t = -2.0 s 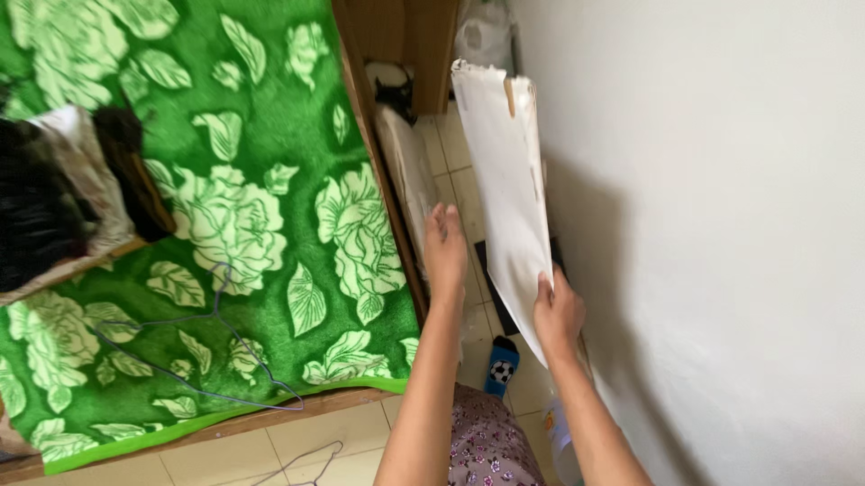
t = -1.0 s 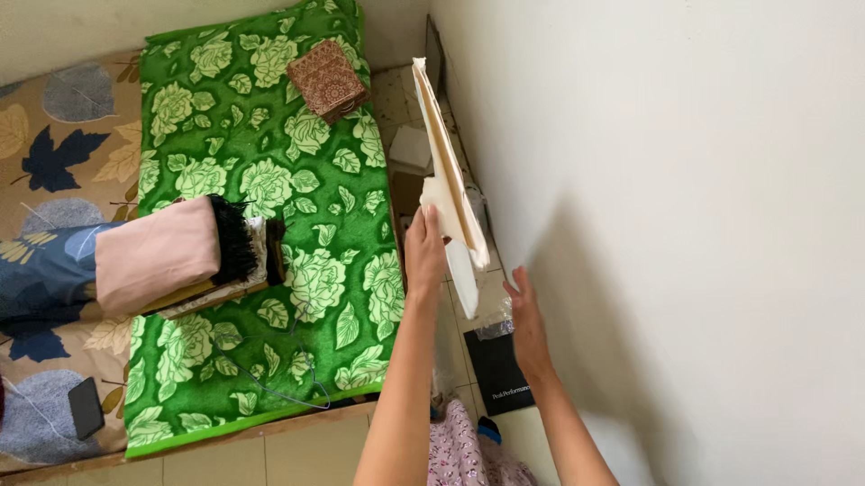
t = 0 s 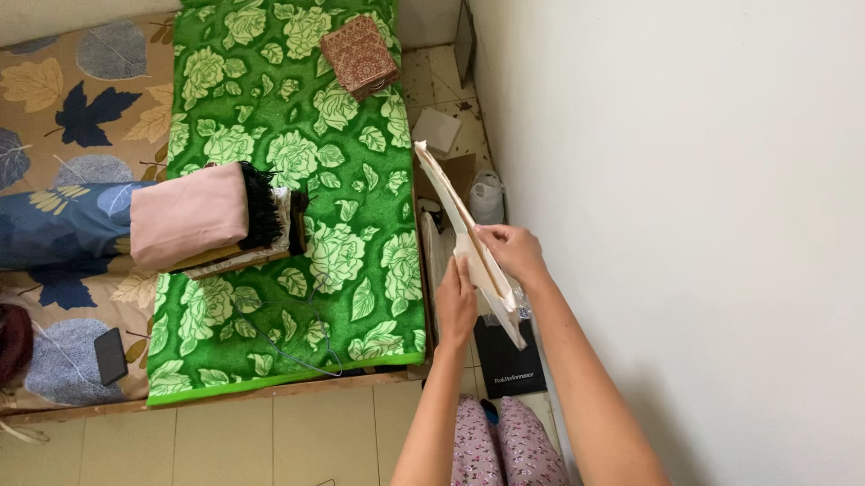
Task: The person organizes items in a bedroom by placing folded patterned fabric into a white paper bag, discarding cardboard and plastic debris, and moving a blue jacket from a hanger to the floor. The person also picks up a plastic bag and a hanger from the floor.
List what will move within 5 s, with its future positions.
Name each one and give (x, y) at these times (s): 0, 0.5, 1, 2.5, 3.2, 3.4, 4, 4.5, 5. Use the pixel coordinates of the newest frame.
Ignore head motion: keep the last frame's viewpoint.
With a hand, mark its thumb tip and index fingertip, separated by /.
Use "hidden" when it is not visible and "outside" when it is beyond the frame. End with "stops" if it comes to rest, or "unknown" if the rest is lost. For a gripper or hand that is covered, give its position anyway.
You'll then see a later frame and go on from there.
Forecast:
white paper bag: (470, 243) (453, 241) (473, 232) (470, 119) (475, 106) (468, 114) (460, 120) (459, 123) (457, 128)
larger stack of brown patterned gift bags: (358, 57) (358, 57) (358, 57) (358, 57) (358, 57) (358, 57) (358, 57) (397, 24) (392, 23)
left hand: (462, 261)/(466, 260) (446, 251)/(452, 245) (453, 254)/(456, 264) (470, 130)/(474, 121) (474, 135)/(466, 119) (475, 134)/(469, 131) (464, 149)/(459, 158) (470, 146)/(456, 153) (472, 150)/(451, 144)
right hand: (475, 231)/(479, 233) (480, 221)/(482, 226) (498, 233)/(500, 230) (480, 122)/(490, 96) (480, 109)/(486, 91) (458, 80)/(458, 70) (425, 109)/(440, 119) (423, 102)/(427, 110) (414, 97)/(417, 104)

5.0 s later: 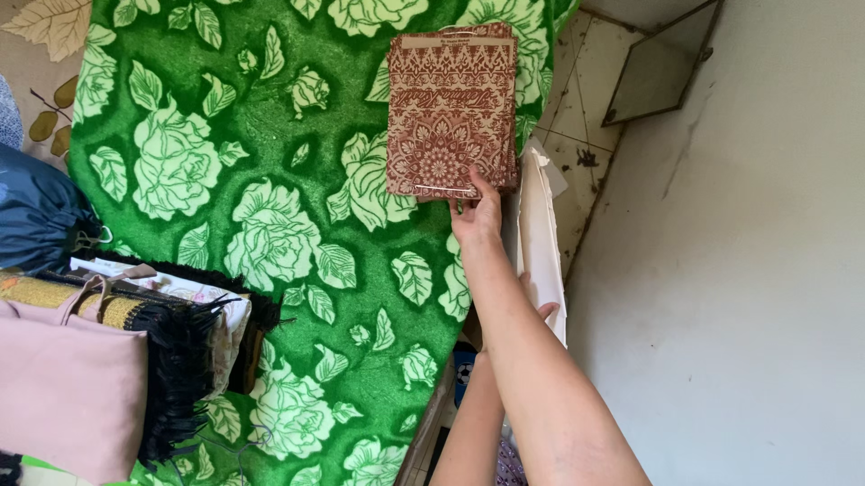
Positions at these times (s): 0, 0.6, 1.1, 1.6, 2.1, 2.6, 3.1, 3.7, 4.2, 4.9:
white paper bag: (539, 246) (546, 257) (554, 360) (549, 406) (553, 465) outside outside (577, 484) (579, 425) (550, 303)
larger stack of brown patterned gift bags: (453, 112) (461, 119) (786, 440) outside outside outside outside outside hidden hidden
smaller stack of brown patterned gift bags: hidden hidden (435, 215) (435, 215) (435, 215) (435, 215) (435, 215) (435, 215) (435, 215) (478, 151)
left hand: (557, 307)/(521, 270) (556, 334)/(536, 315) (592, 393)/(547, 346) (631, 483)/(580, 422) outside/(566, 465) outside outside outside (595, 485)/(583, 453) (540, 364)/(551, 327)
right hand: (475, 169)/(479, 167) (502, 159)/(514, 157) (822, 318)/(817, 292) outside outside (616, 460)/(655, 427) (608, 417)/(621, 379) (577, 395)/(562, 366) (531, 347)/(546, 301) (481, 199)/(481, 220)

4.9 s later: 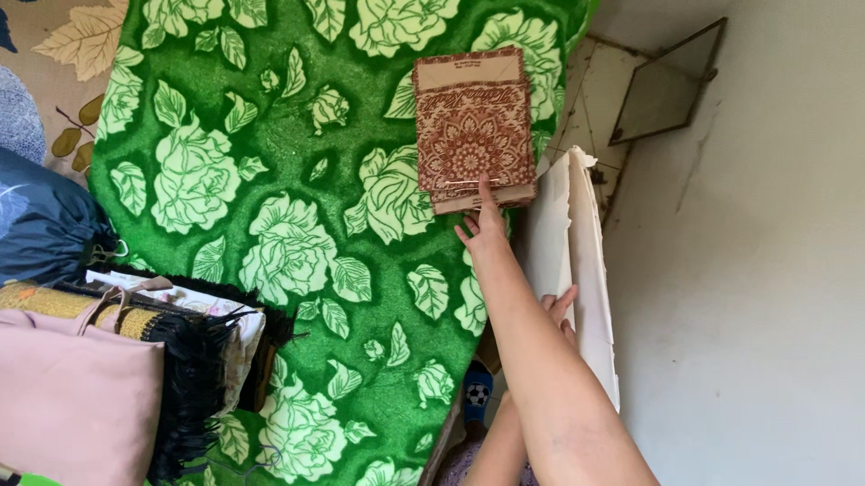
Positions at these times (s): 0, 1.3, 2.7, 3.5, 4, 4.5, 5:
white paper bag: (568, 263) (573, 386) (542, 325) (551, 346) (560, 362) (539, 357) (537, 346)
smaller stack of brown patterned gift bags: (474, 131) (676, 331) (640, 441) (676, 382) outside (676, 363) (747, 389)
left hand: (565, 325)/(571, 286) (543, 363)/(539, 330) (552, 365)/(539, 324) (552, 379)/(546, 332) (537, 378)/(543, 331) (512, 361)/(510, 328) (503, 369)/(507, 325)
right hand: (483, 177)/(482, 202) (708, 337)/(733, 295) (651, 432)/(655, 334) (677, 379)/(719, 311) outside (766, 386)/(758, 336) (811, 383)/(830, 329)

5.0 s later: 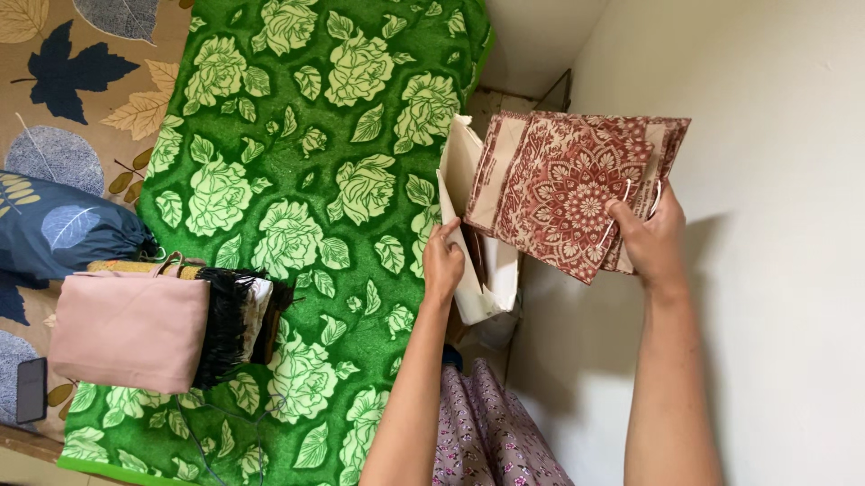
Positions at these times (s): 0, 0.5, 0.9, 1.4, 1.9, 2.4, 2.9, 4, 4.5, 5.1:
white paper bag: (476, 236) (484, 228) (492, 215) (489, 214) (487, 212) (494, 219) (495, 226) (442, 386) (445, 395) (405, 340)
smaller stack of brown patterned gift bags: (572, 192) (521, 205) (505, 216) (506, 185) (488, 199) (488, 203) (490, 213) (435, 413) (440, 411) (402, 341)
left hand: (449, 250)/(457, 220) (467, 245)/(472, 215) (468, 239)/(467, 221) (473, 239)/(477, 207) (472, 244)/(478, 212) (471, 252)/(477, 222) (472, 253)/(479, 225) (427, 437)/(423, 398) (424, 448)/(417, 415) (378, 373)/(384, 369)
right hand: (611, 201)/(624, 173) (545, 220)/(559, 187) (544, 267)/(516, 214) (515, 195)/(542, 169) (484, 210)/(514, 177) (484, 209)/(508, 200) (508, 236)/(527, 227) (477, 414)/(482, 409) (470, 419)/(474, 416) (416, 362)/(419, 353)

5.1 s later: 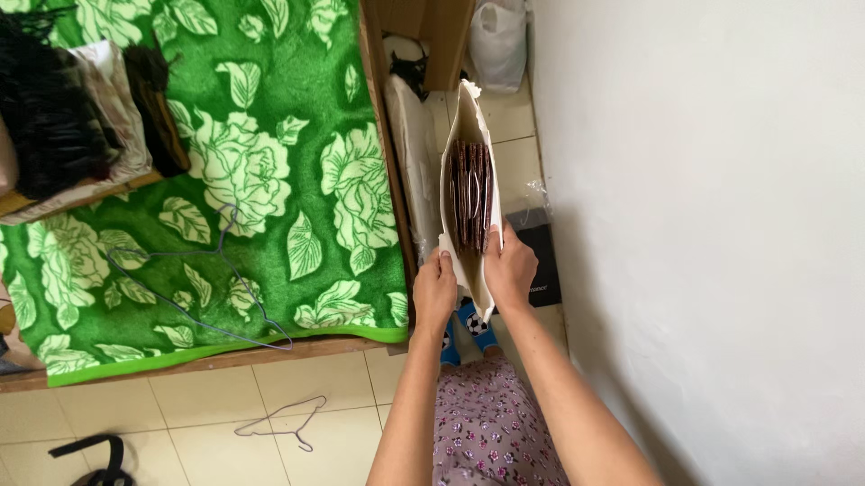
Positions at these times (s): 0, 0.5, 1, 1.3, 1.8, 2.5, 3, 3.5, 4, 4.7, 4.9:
white paper bag: (470, 203) (437, 197) (433, 181) (438, 196) (461, 201) (456, 226) stops
smaller stack of brown patterned gift bags: (469, 194) (430, 194) (421, 178) (424, 197) (455, 197) (466, 322) stops
flattened brown cardboard piece: (432, 34) (432, 34) (432, 34) (432, 34) (432, 34) (432, 34) (432, 34) (432, 34) (432, 34) outside outside
left hand: (444, 253)/(449, 250) (452, 232)/(424, 228) (438, 233)/(422, 220) (449, 232)/(400, 221) (492, 240)/(475, 220) (496, 243)/(498, 224) (505, 198)/(501, 180) (514, 130)/(511, 119) (487, 104)/(484, 97) (487, 115)/(486, 110) (492, 119)/(491, 113)
right hand: (495, 226)/(495, 215) (444, 250)/(454, 225) (425, 267)/(438, 228) (439, 273)/(448, 230) (509, 252)/(497, 234) (571, 218)/(545, 210) (560, 193)/(539, 187) (550, 128)/(535, 130) (505, 106)/(501, 111) (503, 105)/(501, 106) (519, 94)/(522, 89)

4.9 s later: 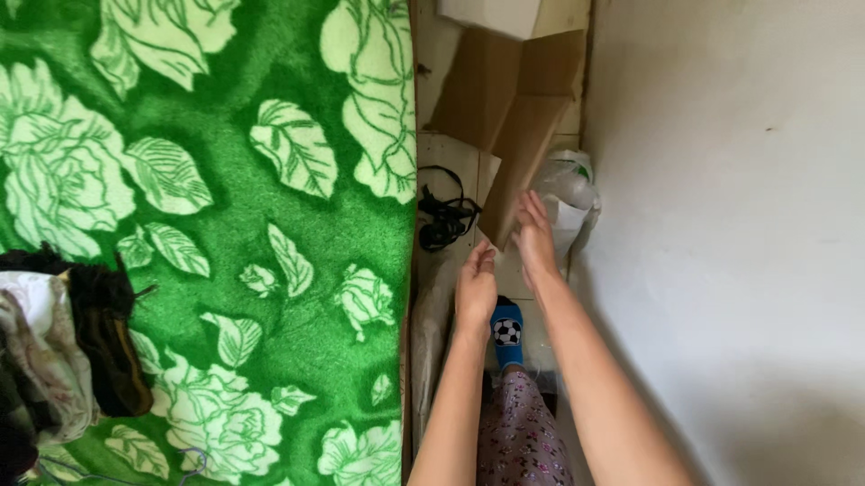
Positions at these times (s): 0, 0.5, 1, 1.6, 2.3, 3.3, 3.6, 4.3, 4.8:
left hand: (488, 256)/(486, 238) (530, 332)/(528, 298) outside/(556, 481) outside outside outside outside outside outside
right hand: (523, 208)/(526, 191) (640, 318)/(639, 277) outside outside outside outside outside outside outside

